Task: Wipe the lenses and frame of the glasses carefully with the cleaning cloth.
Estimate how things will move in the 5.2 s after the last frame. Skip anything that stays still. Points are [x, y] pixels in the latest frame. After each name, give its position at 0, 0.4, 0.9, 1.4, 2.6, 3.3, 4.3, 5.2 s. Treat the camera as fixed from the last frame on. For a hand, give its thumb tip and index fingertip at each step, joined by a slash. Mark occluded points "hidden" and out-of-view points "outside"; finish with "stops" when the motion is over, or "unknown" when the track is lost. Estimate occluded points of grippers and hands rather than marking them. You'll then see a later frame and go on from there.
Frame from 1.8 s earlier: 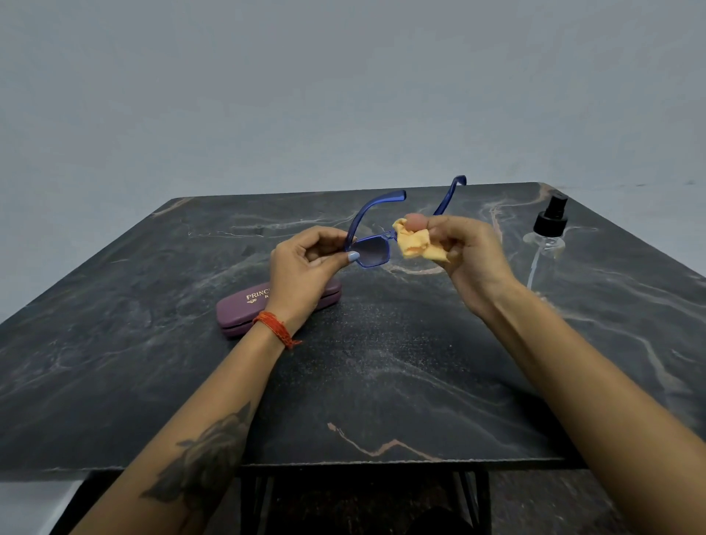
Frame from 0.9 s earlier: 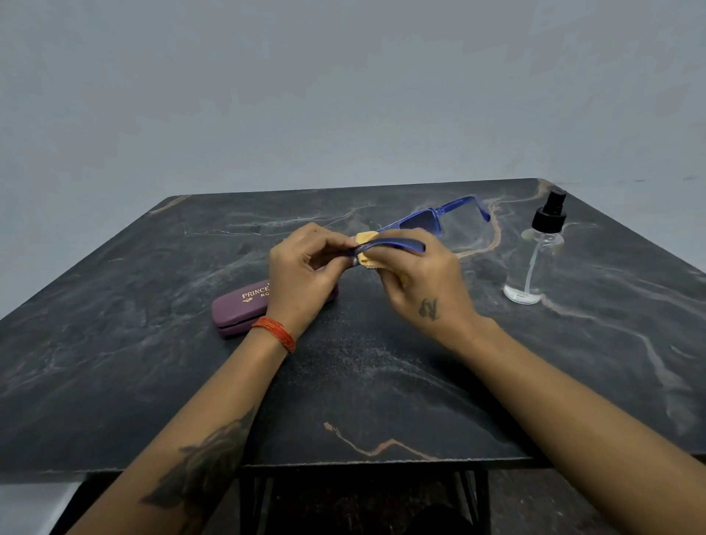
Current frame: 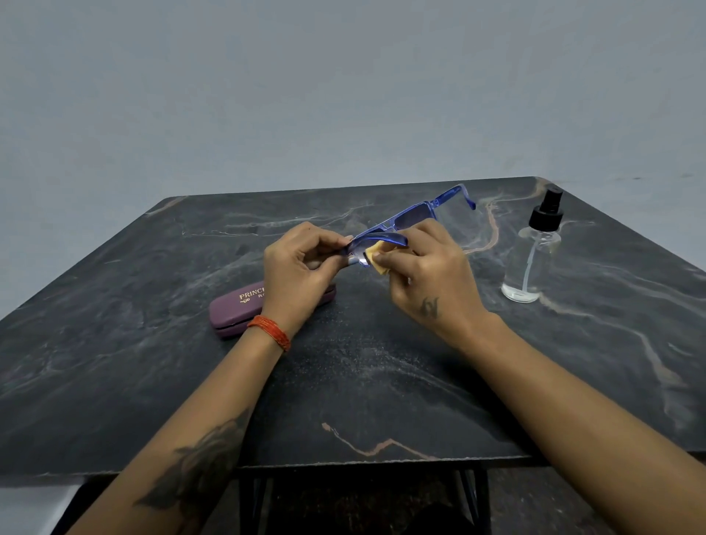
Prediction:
yellow cleaning cloth: [377, 256] [379, 242] [380, 255] [369, 244] [379, 245] [373, 256] [376, 260] [397, 239]
right hand: [395, 252]/[381, 258] [402, 243]/[381, 230] [399, 249]/[382, 258] [393, 261]/[365, 239] [404, 255]/[381, 244] [387, 260]/[361, 252] [388, 264]/[380, 262] [403, 239]/[392, 226]

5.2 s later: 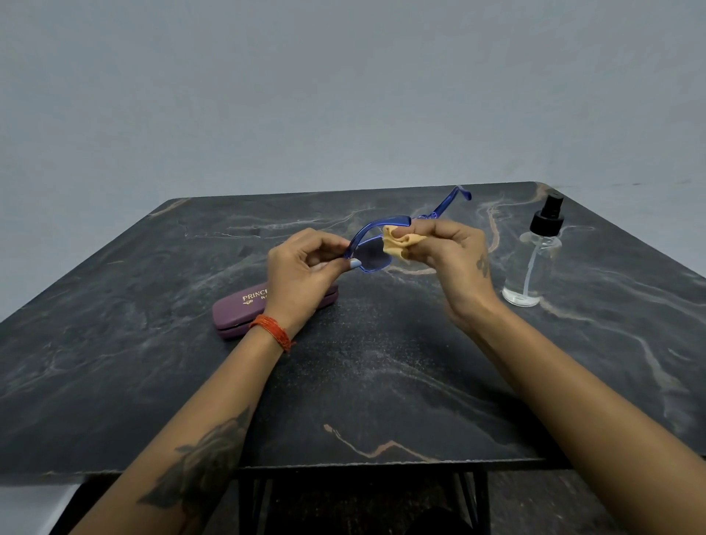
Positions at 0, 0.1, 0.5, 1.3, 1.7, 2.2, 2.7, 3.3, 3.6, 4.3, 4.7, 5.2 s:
yellow cleaning cloth: [399, 243] [389, 237] [372, 258] [379, 248] [372, 259] [369, 250] [377, 249] [378, 259] [365, 252] [373, 250] [369, 249] [368, 256]
right hand: [405, 242]/[394, 230] [399, 238]/[388, 225] [390, 265]/[369, 260] [400, 254]/[387, 249] [370, 271]/[369, 259] [368, 282]/[365, 245] [373, 272]/[383, 253] [373, 271]/[388, 263] [372, 266]/[366, 244] [370, 274]/[380, 250] [371, 274]/[375, 247] [370, 269]/[359, 249]

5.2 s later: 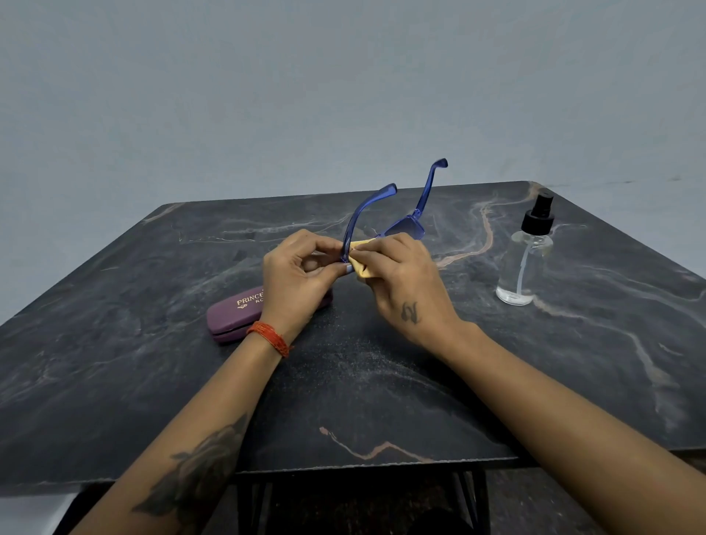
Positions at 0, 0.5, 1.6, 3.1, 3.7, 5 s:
blue sunglasses: [383, 232] [385, 235] [384, 236] [398, 225] [387, 225] [388, 225]
yellow cleaning cloth: [362, 258] [374, 269] [368, 258] [363, 252] [371, 232] [370, 243]
left hand: [351, 264]/[346, 243] [353, 263]/[347, 245] [352, 260]/[343, 241] [348, 249]/[358, 248] [347, 244]/[355, 243] [341, 241]/[349, 240]
right hand: [364, 271]/[353, 251] [365, 264]/[382, 265] [364, 264]/[380, 266] [367, 247]/[360, 230] [395, 236]/[379, 219] [398, 247]/[367, 243]

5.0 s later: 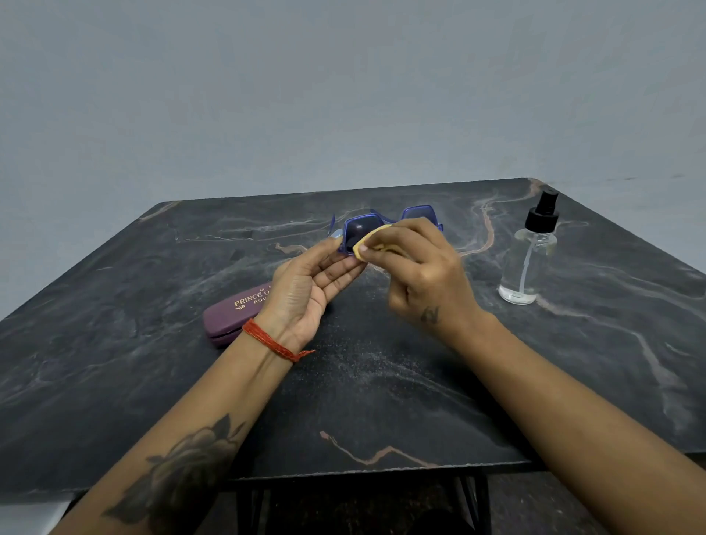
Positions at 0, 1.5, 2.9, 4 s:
yellow cleaning cloth: [371, 242] [364, 250] [375, 233] [358, 231]
right hand: [399, 245]/[367, 241] [385, 254]/[369, 243] [397, 238]/[382, 213] [373, 237]/[365, 212]

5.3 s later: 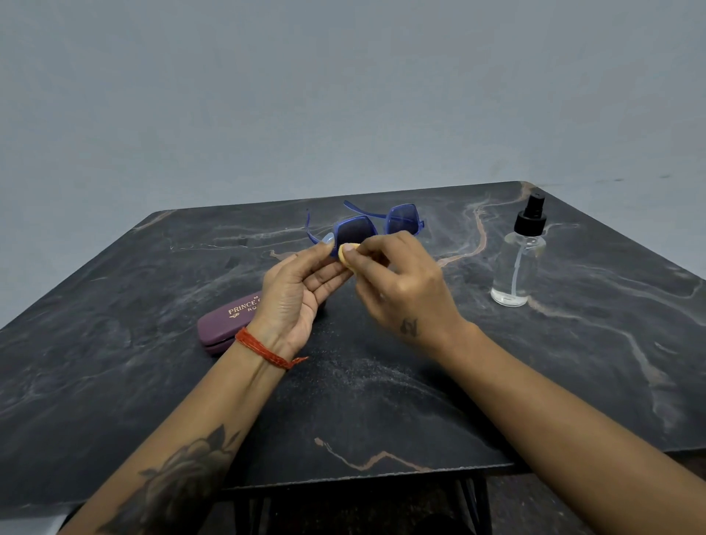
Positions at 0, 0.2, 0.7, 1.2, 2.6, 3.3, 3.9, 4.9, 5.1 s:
yellow cleaning cloth: [346, 255] [339, 254] [369, 243] [352, 237] [361, 252] [368, 253] [371, 244] [379, 247] [387, 244]
right hand: [361, 251]/[355, 242] [355, 255]/[347, 246] [387, 243]/[375, 240] [368, 242]/[356, 227] [371, 245]/[366, 233] [375, 236]/[372, 230] [380, 224]/[378, 217] [385, 228]/[383, 217] [398, 227]/[393, 216]

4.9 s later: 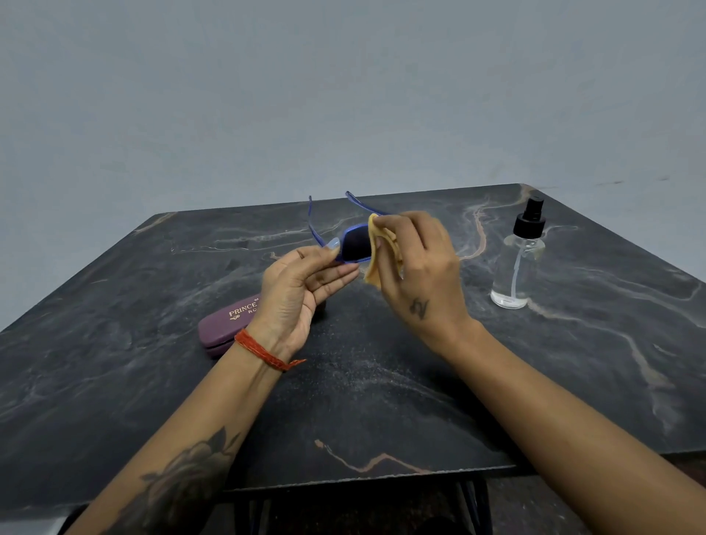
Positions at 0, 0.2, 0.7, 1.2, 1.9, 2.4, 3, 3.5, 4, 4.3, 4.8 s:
blue sunglasses: [373, 232] [375, 233] [366, 250] [357, 246] [339, 250] [333, 248] stops
yellow cleaning cloth: [378, 249] [386, 247] [404, 247] [398, 244] [387, 241] [357, 262] [347, 249] [357, 252] [352, 255] [356, 252] [362, 258]
left hand: [336, 251]/[335, 252] [330, 247]/[330, 241] [320, 243]/[313, 216] [352, 260]/[296, 209] [342, 249]/[341, 233] [337, 250]/[334, 236] stops
right hand: [383, 231]/[382, 220] [396, 229]/[392, 218] [412, 215]/[417, 206] [408, 221]/[405, 215] [397, 207]/[412, 205] [347, 270]/[344, 243] [356, 270]/[346, 244] [347, 257]/[362, 242] [353, 257]/[354, 245] [348, 261]/[357, 243] [355, 260]/[366, 254]

